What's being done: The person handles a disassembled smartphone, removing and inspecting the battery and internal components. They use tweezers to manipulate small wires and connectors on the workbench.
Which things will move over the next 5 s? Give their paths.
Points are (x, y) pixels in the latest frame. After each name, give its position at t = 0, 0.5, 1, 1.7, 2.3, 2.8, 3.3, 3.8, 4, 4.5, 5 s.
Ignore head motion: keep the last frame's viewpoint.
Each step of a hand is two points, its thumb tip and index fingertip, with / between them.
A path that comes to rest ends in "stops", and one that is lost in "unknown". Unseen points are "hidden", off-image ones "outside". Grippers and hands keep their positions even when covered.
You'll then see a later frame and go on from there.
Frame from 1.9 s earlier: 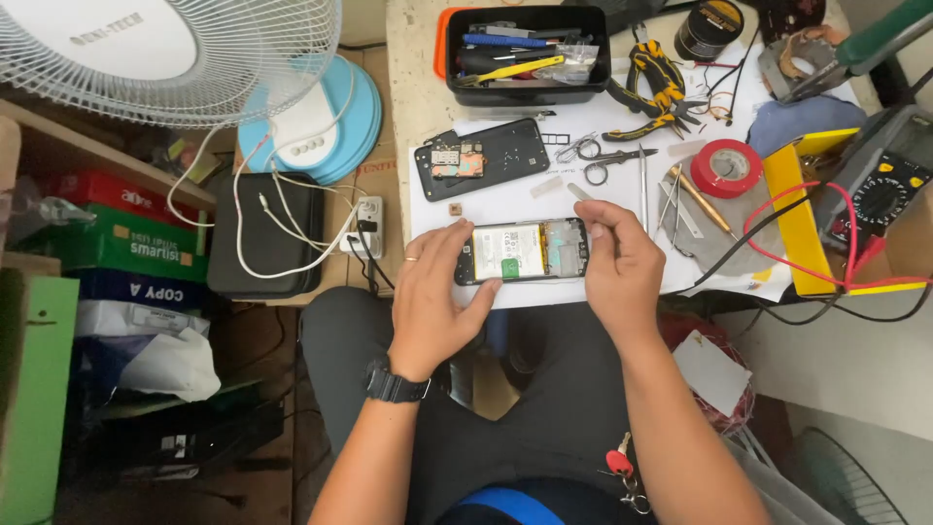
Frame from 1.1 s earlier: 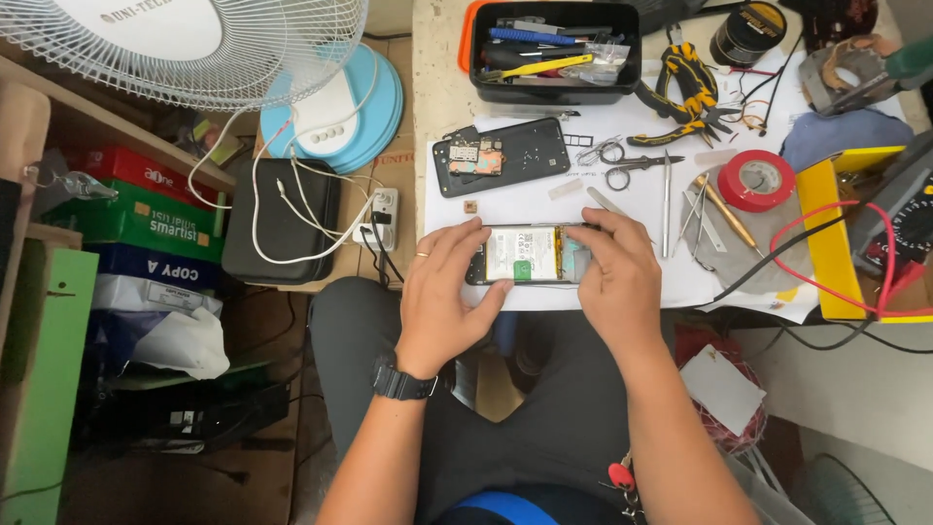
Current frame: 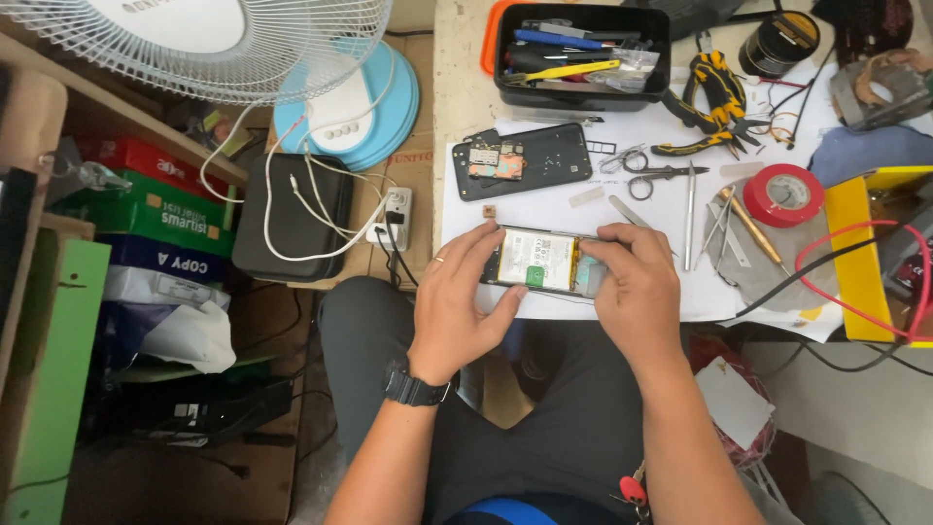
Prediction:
small square copper-colored phone component: (490, 211) (490, 211) (478, 207) (497, 249) (503, 246) (502, 245) (505, 247) hidden hidden hidden hidden
left hand: (522, 285)/(505, 229) (468, 230)/(479, 205) (476, 209)/(480, 202) (502, 249)/(499, 244) (502, 249)/(499, 244) (504, 250)/(501, 245) (506, 250)/(503, 245) stops
right hand: (626, 258)/(585, 250) (632, 246)/(603, 229) (623, 243)/(601, 229) (610, 246)/(599, 233) (607, 246)/(597, 235) (604, 247)/(594, 237) (610, 247)/(594, 237) (610, 249)/(593, 239) (605, 252)/(590, 248) (603, 255)/(581, 249) (605, 258)/(580, 250)

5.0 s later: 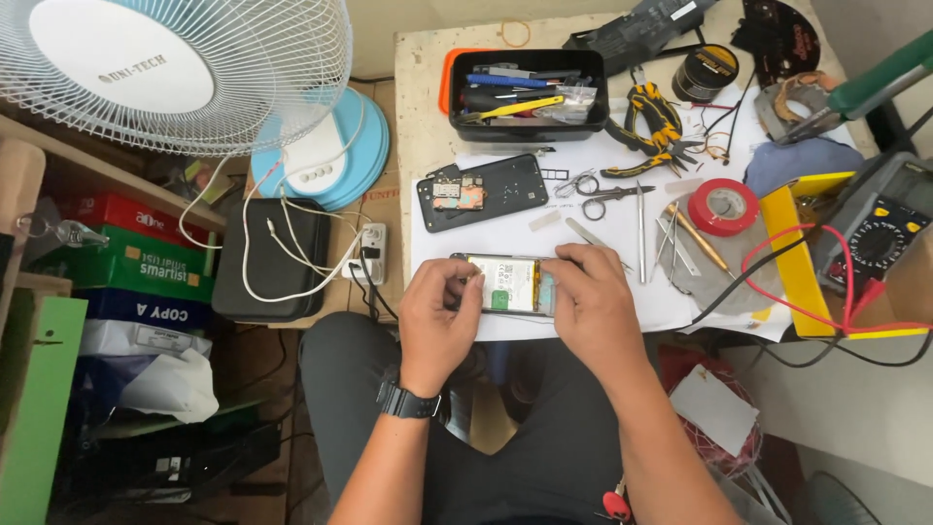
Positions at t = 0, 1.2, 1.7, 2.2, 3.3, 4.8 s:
left hand: (475, 278)/(473, 273) (490, 235)/(493, 215) (468, 261)/(470, 248) (471, 263)/(475, 253) (475, 264)/(479, 259) (495, 287)/(490, 255)
right hand: (566, 275)/(542, 269) (573, 267)/(552, 258) (574, 270)/(553, 260) (572, 271)/(550, 260) (570, 269)/(553, 254) (553, 269)/(552, 250)

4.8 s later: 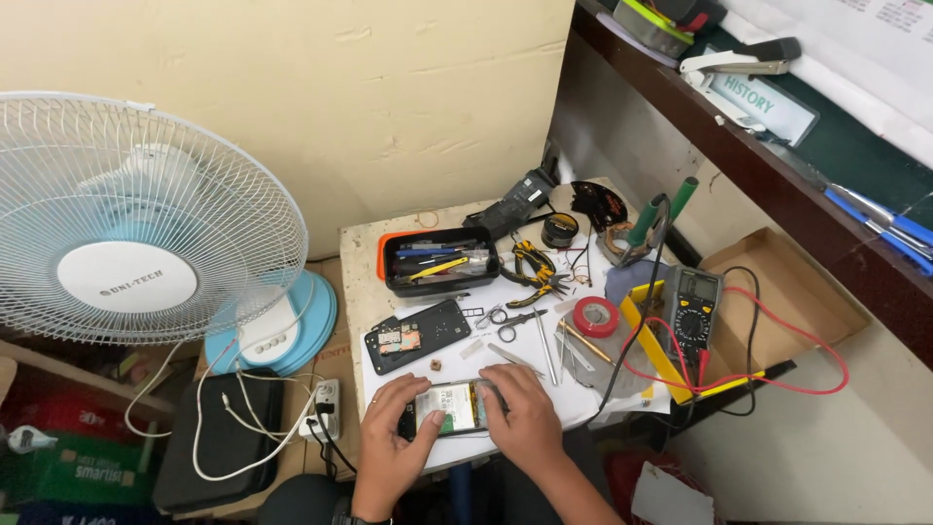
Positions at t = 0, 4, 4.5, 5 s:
right hand: (484, 388)/(481, 373) (746, 136)/(731, 126) (774, 115)/(765, 98) (758, 131)/(765, 123)

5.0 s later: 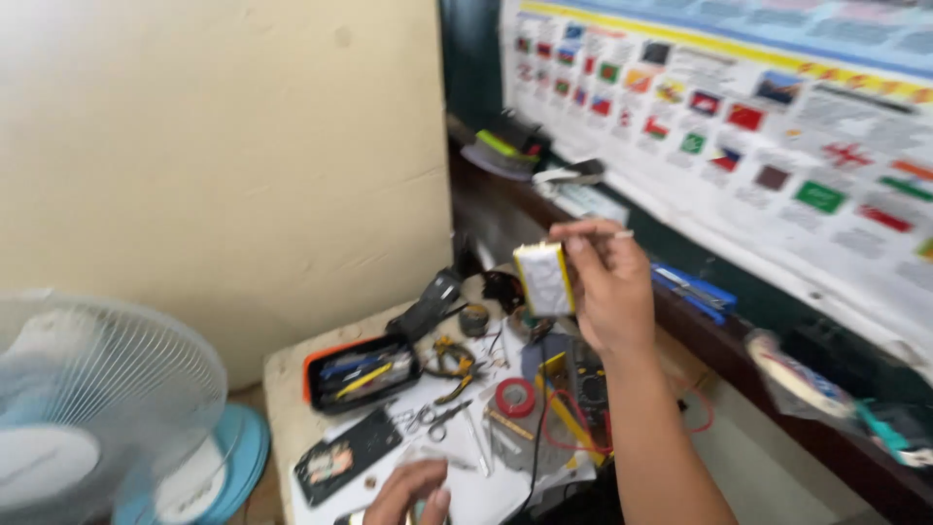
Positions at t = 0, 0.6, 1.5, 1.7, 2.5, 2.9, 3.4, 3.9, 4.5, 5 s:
silver yellow-edged battery with circuit board: (544, 279) (392, 519) outside outside outside outside outside outside outside outside
left hand: (443, 488)/(447, 469) outside/(384, 524) outside/(389, 512) outside/(385, 510) outside/(381, 510) outside/(375, 511) outside/(374, 512) outside/(374, 513) outside/(373, 519) outside
right hand: (572, 239)/(575, 233) (425, 493)/(417, 487) (426, 508)/(416, 495) (426, 509)/(416, 497) (423, 516)/(414, 504) (424, 518)/(414, 505) (422, 515)/(413, 504) (424, 514)/(415, 502) (419, 523)/(413, 508) outside/(409, 519)

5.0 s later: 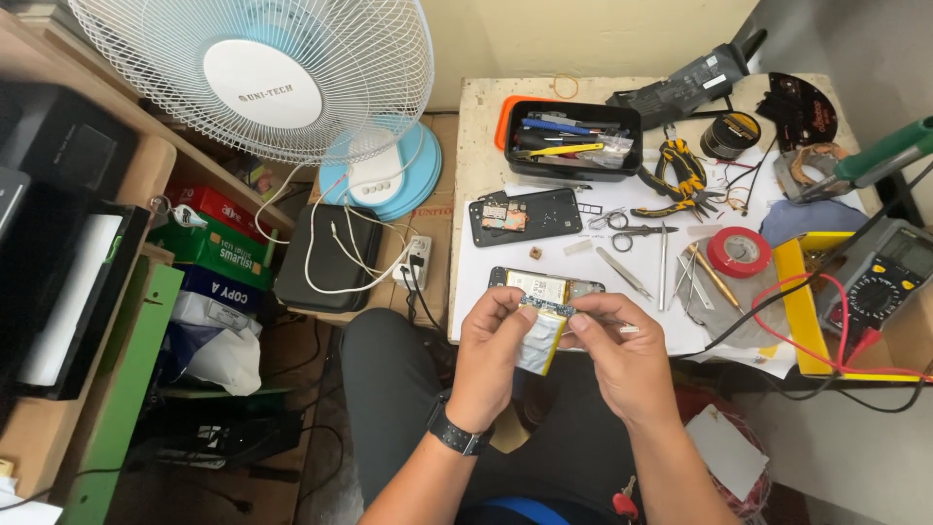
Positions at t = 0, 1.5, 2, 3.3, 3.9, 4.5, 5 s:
opened smartphone body with exposed battery: (542, 289) (542, 289) (542, 298) (573, 284) (602, 135) (582, 126) (584, 131)
silver yellow-edged battery with circuit board: (539, 337) (540, 339) (483, 306) (484, 313) (530, 303) stops
left hand: (532, 307)/(532, 304) (538, 308)/(539, 294) (477, 289)/(470, 272) (489, 296)/(478, 278) (528, 281)/(522, 256) (532, 281)/(527, 257) (529, 312)/(531, 296)
right hand: (575, 319)/(574, 304) (577, 319)/(576, 303) (567, 319)/(565, 282) (587, 318)/(590, 272) (587, 167)/(625, 131) (570, 154)/(600, 128) (619, 314)/(606, 304)

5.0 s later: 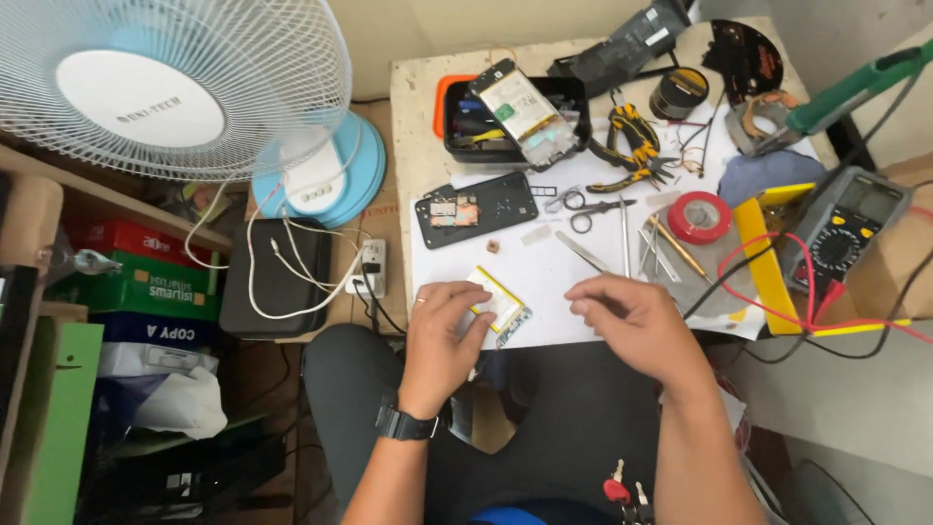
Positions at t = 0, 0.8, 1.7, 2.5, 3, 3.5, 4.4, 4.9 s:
silver yellow-edged battery with circuit board: (496, 303) (495, 301) (489, 302) (496, 277) (494, 296) (502, 302) (504, 301) (483, 278)
left hand: (491, 316)/(491, 299) (490, 314)/(488, 299) (498, 360)/(489, 344) (478, 293)/(478, 288) (445, 266)/(451, 257) (454, 275)/(460, 265) (448, 276)/(465, 268) (472, 303)/(471, 294)
right hand: (583, 305)/(569, 295) (543, 329)/(532, 329) (541, 327)/(528, 325) (516, 274)/(509, 263) (501, 254)/(496, 243) (520, 260)/(513, 251) (527, 260)/(516, 252) (517, 268)/(508, 273)

